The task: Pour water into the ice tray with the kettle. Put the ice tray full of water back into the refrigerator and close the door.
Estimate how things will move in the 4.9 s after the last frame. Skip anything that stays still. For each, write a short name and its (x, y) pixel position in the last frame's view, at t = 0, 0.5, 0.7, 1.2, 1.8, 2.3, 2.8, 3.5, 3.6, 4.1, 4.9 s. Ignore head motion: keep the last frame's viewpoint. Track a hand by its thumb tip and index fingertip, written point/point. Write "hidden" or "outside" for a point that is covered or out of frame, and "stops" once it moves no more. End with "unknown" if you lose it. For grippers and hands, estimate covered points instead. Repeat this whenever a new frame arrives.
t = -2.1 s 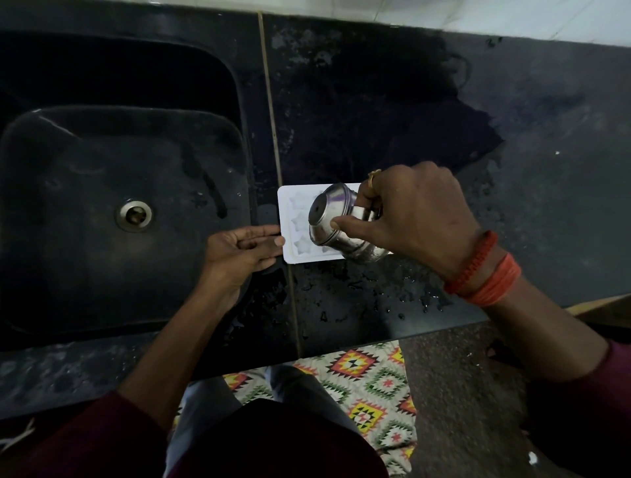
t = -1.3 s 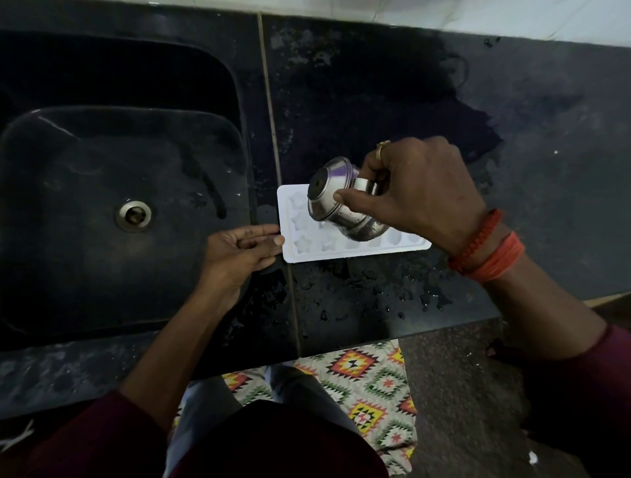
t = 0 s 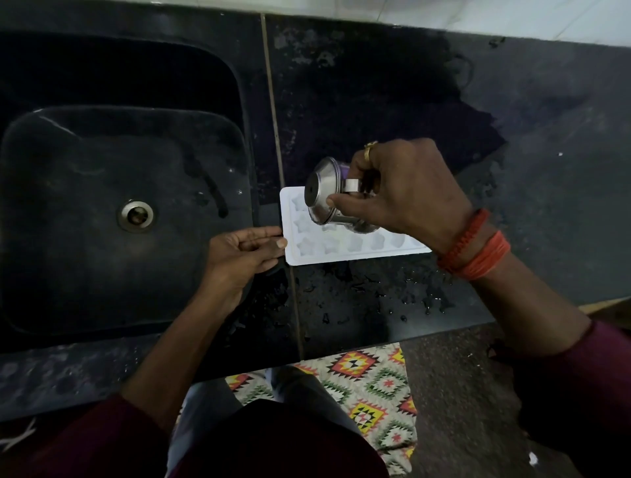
small steel kettle with purple lid: (341, 195) (343, 192) (346, 192) (369, 124) (373, 122) (374, 124) (368, 111) (369, 100) stops
left hand: (286, 241)/(281, 232) (286, 241)/(281, 232) (286, 241)/(281, 232) (286, 240)/(281, 231) (286, 240)/(282, 233) (286, 240)/(282, 233) (286, 241)/(281, 234) (284, 241)/(282, 233) (281, 238)/(282, 232) (282, 229)/(285, 223) (271, 240)/(271, 234)
right hand: (326, 198)/(351, 191) (328, 196)/(354, 189) (335, 188)/(360, 184) (408, 105)/(408, 133) (399, 134)/(396, 149) (402, 141)/(393, 155) (402, 119)/(396, 128) (436, 144)/(432, 148) (442, 168)/(438, 169) (429, 219)/(417, 213) (425, 209)/(419, 205)

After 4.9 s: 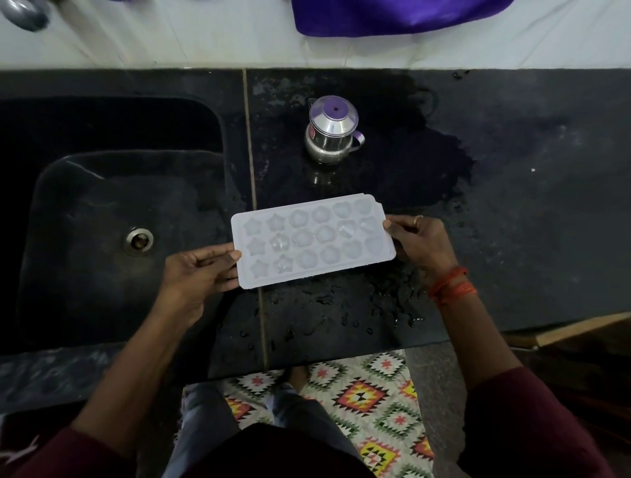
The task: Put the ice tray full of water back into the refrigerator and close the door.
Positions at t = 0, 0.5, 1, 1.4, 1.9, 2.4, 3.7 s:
white ice tray: (314, 240) (250, 263) (117, 348) (5, 476) outside outside outside
left hand: (238, 254)/(238, 249) (166, 296)/(164, 291) (19, 428)/(20, 418) outside outside outside outside
right hand: (384, 224)/(382, 221) (325, 228)/(321, 224) (201, 275)/(199, 269) (93, 357)/(91, 353) outside outside outside

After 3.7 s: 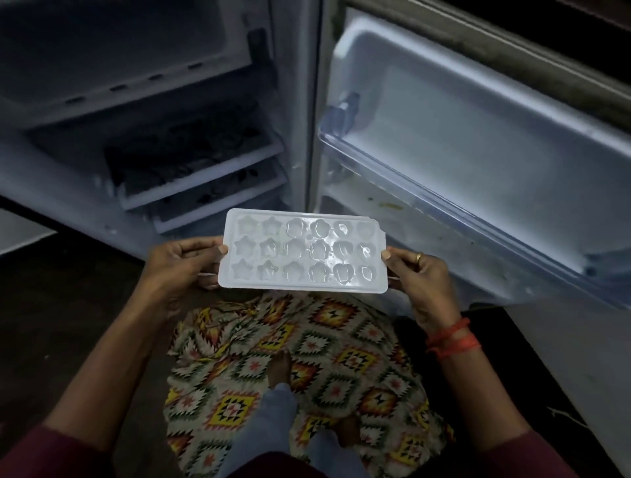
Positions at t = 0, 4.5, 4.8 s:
white ice tray: (304, 250) (105, 27) (113, 30)
left hand: (226, 249)/(226, 245) (50, 70)/(61, 68) (102, 122)/(90, 98)
right hand: (382, 254)/(380, 251) (186, 44)/(183, 25) (227, 109)/(228, 95)

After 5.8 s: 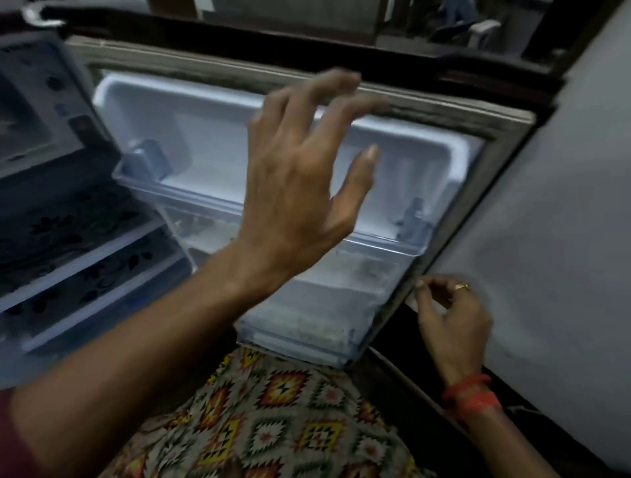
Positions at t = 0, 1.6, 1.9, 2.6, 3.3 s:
maroon refrigerator door: (315, 232) (101, 354) outside outside outside
right hand: (419, 284)/(418, 282) (245, 412)/(213, 417) outside outside outside

